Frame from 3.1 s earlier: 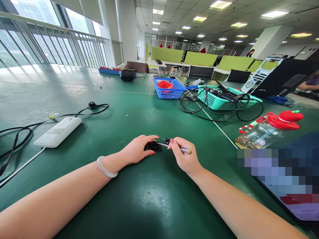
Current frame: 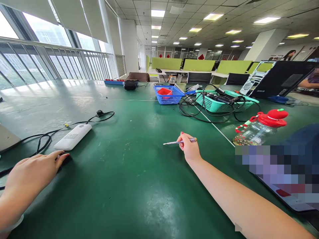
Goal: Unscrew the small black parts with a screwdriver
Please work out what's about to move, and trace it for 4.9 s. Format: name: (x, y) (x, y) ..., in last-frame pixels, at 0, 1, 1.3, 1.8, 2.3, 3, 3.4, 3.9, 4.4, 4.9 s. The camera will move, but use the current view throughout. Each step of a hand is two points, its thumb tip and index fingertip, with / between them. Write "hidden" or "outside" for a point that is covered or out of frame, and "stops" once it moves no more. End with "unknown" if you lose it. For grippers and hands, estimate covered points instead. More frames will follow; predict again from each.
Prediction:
silver screwdriver with gold cap: (180, 141) (180, 142) (180, 142) (179, 143) (178, 144) (171, 168) (168, 168) (165, 171) (166, 165) (175, 149)
small black plastic housing: hidden (67, 164) (67, 161) (76, 160) (85, 158) (155, 148) stops
right hand: (180, 132)/(179, 142) (180, 133)/(179, 143) (179, 133)/(178, 143) (178, 134)/(178, 144) (176, 135)/(176, 146) (164, 164)/(165, 170) (160, 164)/(165, 169) (157, 166)/(164, 171) (158, 161)/(164, 166) (170, 142)/(171, 152)

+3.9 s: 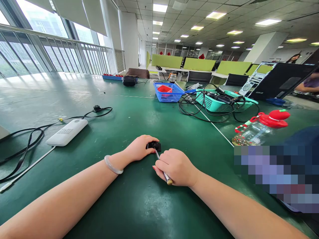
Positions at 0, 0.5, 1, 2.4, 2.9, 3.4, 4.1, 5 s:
silver screwdriver with gold cap: (163, 169) (165, 164) (175, 147) (170, 155) (170, 155) (177, 145) (181, 137) (182, 138)
small round black insert: hidden hidden (165, 134) (165, 134) (165, 134) (165, 134) (165, 134) (158, 146)
left hand: (154, 150)/(159, 142) (155, 150)/(159, 139) (154, 151)/(160, 135) (156, 153)/(160, 137) (156, 154)/(160, 139) (155, 150)/(160, 139) (148, 139)/(155, 134) (155, 149)/(162, 144)
right hand: (156, 165)/(163, 170) (157, 160)/(163, 165) (170, 140)/(171, 151) (164, 149)/(169, 160) (162, 151)/(164, 160) (174, 137)/(173, 148) (178, 130)/(177, 139) (183, 129)/(181, 139)

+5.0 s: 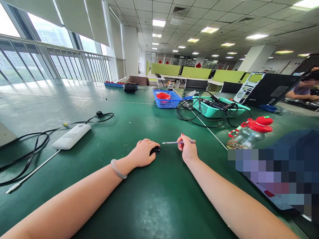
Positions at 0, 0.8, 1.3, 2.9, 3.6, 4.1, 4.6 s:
small black plastic housing: (153, 151) (107, 157) (60, 158) (64, 163) stops
left hand: (154, 153)/(161, 147) (115, 157)/(116, 154) (76, 150)/(70, 152) (59, 161)/(61, 153) (60, 164)/(69, 153) (65, 165)/(77, 157) (67, 167)/(75, 159)

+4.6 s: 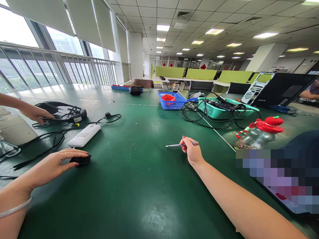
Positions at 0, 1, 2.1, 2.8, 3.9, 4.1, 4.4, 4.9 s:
silver screwdriver with gold cap: (182, 145) (182, 144) (177, 162) (170, 166) (168, 171) (170, 168) stops
small black plastic housing: (81, 160) (83, 158) (158, 150) stops
left hand: (83, 161)/(88, 155) (85, 161)/(88, 153) (160, 154)/(164, 146) stops
right hand: (182, 137)/(181, 145) (181, 136)/(181, 145) (172, 159)/(170, 164) (166, 163)/(165, 167) (164, 168)/(167, 171) (165, 165)/(169, 169) (166, 167)/(169, 171) (166, 168)/(170, 171)

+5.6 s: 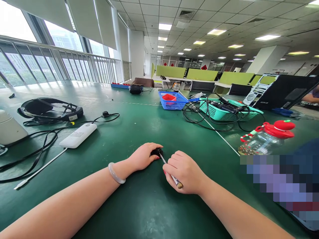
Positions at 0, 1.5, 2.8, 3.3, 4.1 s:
silver screwdriver with gold cap: (170, 172) (172, 173) (178, 153) (180, 155) (174, 164)
left hand: (158, 157)/(163, 147) (158, 157)/(163, 149) (158, 159)/(163, 140) (158, 160)/(164, 142) (158, 159)/(164, 143)
right hand: (167, 171)/(169, 175) (167, 170)/(166, 175) (175, 145)/(174, 154) (176, 147)/(175, 157) (168, 158)/(172, 168)

